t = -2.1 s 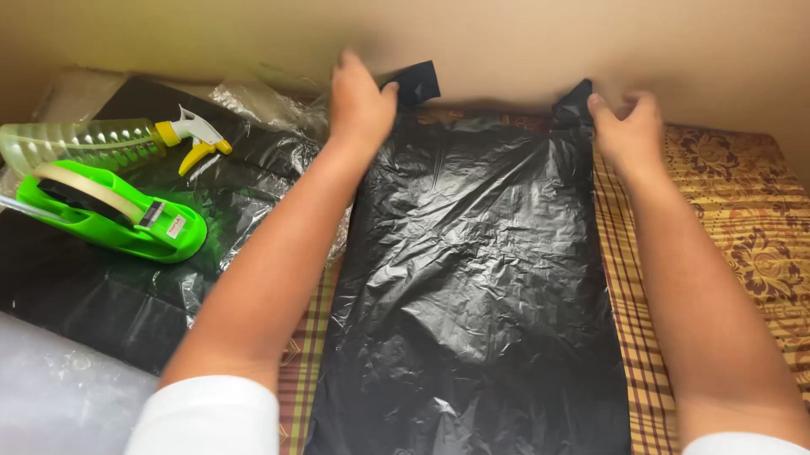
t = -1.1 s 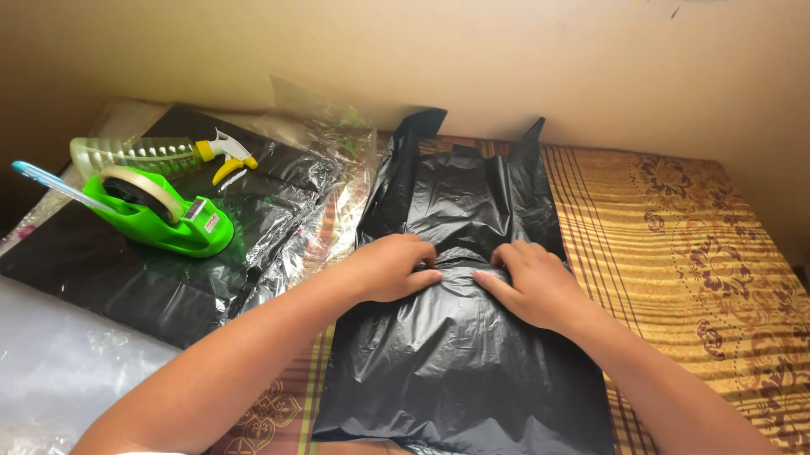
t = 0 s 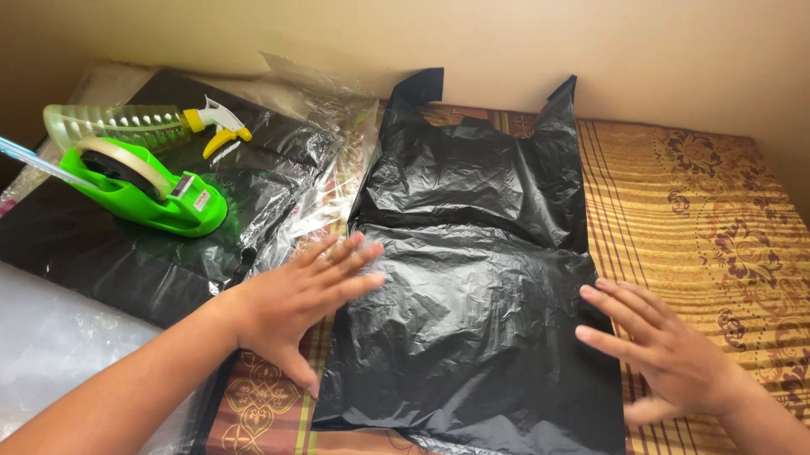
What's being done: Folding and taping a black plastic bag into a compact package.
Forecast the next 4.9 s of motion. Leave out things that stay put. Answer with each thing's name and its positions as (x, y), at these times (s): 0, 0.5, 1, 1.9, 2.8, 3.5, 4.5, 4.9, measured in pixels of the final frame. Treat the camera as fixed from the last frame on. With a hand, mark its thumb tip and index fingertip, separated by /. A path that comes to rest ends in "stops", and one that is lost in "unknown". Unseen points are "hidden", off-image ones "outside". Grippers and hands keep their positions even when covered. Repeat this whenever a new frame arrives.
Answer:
black plastic bag with handles: (471, 278) (472, 279) (485, 219) (471, 260) (444, 246) (468, 256) (479, 257) (477, 262)
left hand: (308, 385)/(380, 274) (354, 348)/(392, 325) (362, 197)/(374, 194) (407, 242)/(386, 183) (566, 255)/(557, 212) (494, 220)/(468, 187) (488, 261)/(460, 183) (486, 262)/(455, 189)
right hand: (611, 414)/(577, 327) (583, 394)/(568, 360) (634, 190)/(600, 186) (538, 297)/(544, 261) (588, 189)/(586, 193) (602, 177)/(604, 181) (482, 280)/(507, 206) unknown

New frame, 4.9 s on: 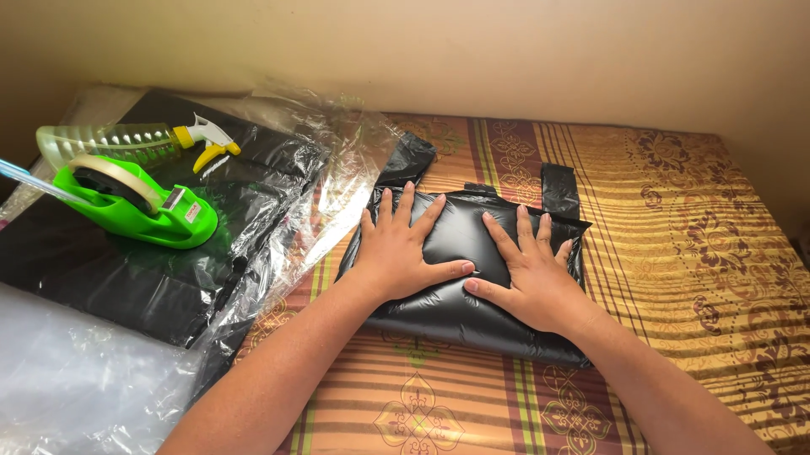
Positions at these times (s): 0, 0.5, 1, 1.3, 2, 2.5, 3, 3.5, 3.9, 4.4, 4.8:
black plastic bag with handles: (463, 268) (464, 266) (466, 265) (466, 265) (465, 266) (466, 268) (462, 303) (459, 299) (459, 300) (476, 301) (471, 303)
left hand: (471, 267)/(439, 197) (473, 266)/(441, 197) (471, 268)/(440, 198) (471, 267)/(440, 200) (471, 266)/(439, 200) (436, 220)/(418, 183) (494, 266)/(489, 242) (570, 293)/(565, 279) (568, 319)/(564, 302) (474, 234)/(455, 214) (464, 232)/(443, 214)

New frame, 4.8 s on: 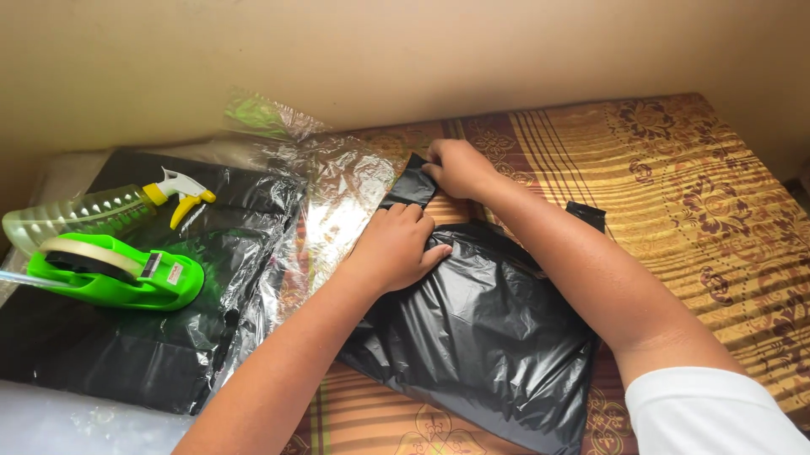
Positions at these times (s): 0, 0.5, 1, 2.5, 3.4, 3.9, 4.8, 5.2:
black plastic bag with handles: (468, 316) (465, 313) (451, 304) (461, 302) (451, 311) (452, 309) (451, 310) (455, 317)
left hand: (448, 248)/(424, 231) (452, 239)/(432, 220) (563, 290)/(551, 270) (438, 272)/(419, 238) (464, 332)/(412, 260) (463, 331)/(412, 260) (462, 330)/(411, 261) (417, 292)/(376, 250)
right hand: (427, 171)/(432, 165) (434, 148)/(445, 143) (600, 208)/(609, 209) (569, 272)/(599, 216) (468, 332)/(466, 256) (468, 330)/(467, 257) (471, 327)/(467, 255) (510, 275)/(501, 238)

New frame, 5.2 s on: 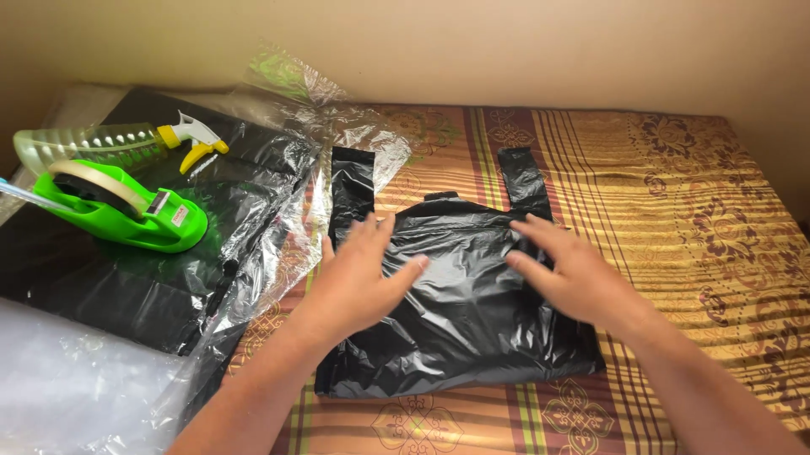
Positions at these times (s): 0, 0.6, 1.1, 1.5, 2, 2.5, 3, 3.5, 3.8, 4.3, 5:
black plastic bag with handles: (456, 293) (456, 299) (457, 286) (456, 281) (454, 288) (461, 289) (449, 267) (446, 275) (448, 284) (456, 214) (456, 235)
left hand: (423, 262)/(388, 219) (361, 241)/(326, 225) (362, 207)/(362, 190) (363, 231)/(369, 216) (409, 229)/(382, 200) (463, 214)/(460, 216) (492, 269)/(454, 218) (475, 296)/(454, 230) (484, 297)/(454, 242) (487, 214)/(465, 168) (490, 261)/(463, 201)
right hand: (515, 259)/(511, 224) (538, 229)/(541, 210) (545, 212)/(540, 194) (590, 238)/(580, 224) (560, 341)/(551, 300) (539, 375)/(543, 293) (541, 358)/(540, 274) (455, 305)/(459, 231) (456, 330)/(460, 247) (461, 223)/(474, 173) (437, 212)/(453, 161)

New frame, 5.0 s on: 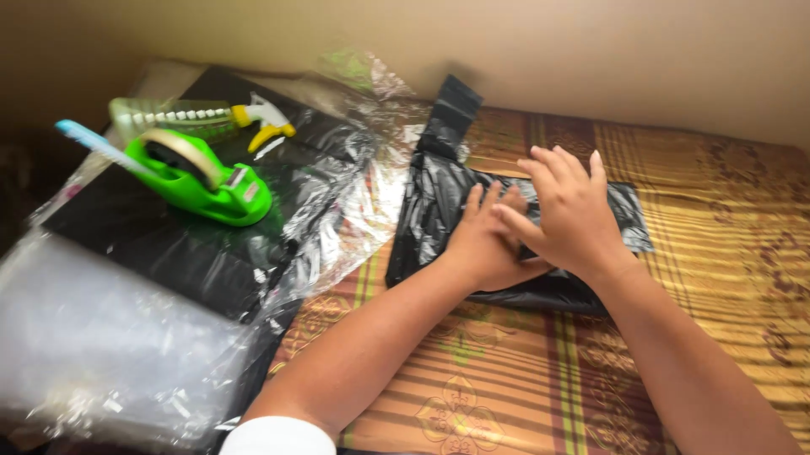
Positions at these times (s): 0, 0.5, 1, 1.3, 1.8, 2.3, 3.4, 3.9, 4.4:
black plastic bag with handles: (513, 238) (536, 243) (538, 246) (540, 242) (538, 240) (533, 241) (515, 261) stops
piece of clear tape: hidden hidden (212, 167) (227, 176) (243, 184) (291, 163) (521, 208) (514, 213) (510, 217)
left hand: (547, 268)/(522, 205) (533, 226)/(530, 203) (560, 267)/(526, 205) (559, 265)/(525, 204) (557, 265)/(523, 202) (532, 232)/(531, 201) (505, 221)/(503, 202) (493, 229)/(505, 226) (494, 240)/(505, 225)
right hand: (500, 213)/(522, 162) (235, 171)/(238, 175) (208, 158)/(235, 179) (231, 166)/(244, 178) (245, 180)/(271, 196) (292, 164)/(299, 166) (534, 211)/(551, 174) (523, 218)/(541, 182) (521, 220)/(541, 188)

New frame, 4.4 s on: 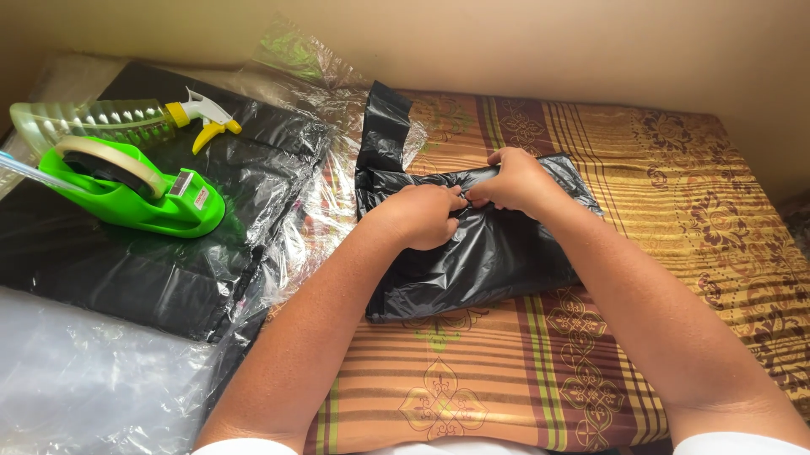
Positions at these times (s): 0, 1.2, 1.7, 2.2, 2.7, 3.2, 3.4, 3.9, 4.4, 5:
black plastic bag with handles: (473, 240) (470, 234) (465, 235) (467, 232) (470, 238) (472, 239) (473, 238) (500, 207) (465, 196) (453, 208)
left hand: (451, 221)/(461, 206) (368, 128)/(331, 114) (377, 137)/(366, 138) (364, 131)/(359, 127) (381, 140)/(382, 126) (397, 255)/(402, 243) (445, 334)/(412, 238) (403, 194)/(413, 164) (470, 288)/(479, 248) (397, 300)/(438, 270)
right hand: (475, 199)/(491, 167) (567, 240)/(565, 183) (535, 233)/(535, 191) (374, 233)/(368, 194) (378, 250)/(370, 205) (553, 206)/(547, 182) (559, 258)/(553, 202) (538, 303)/(552, 249) (478, 314)/(476, 256) (541, 300)/(520, 235)

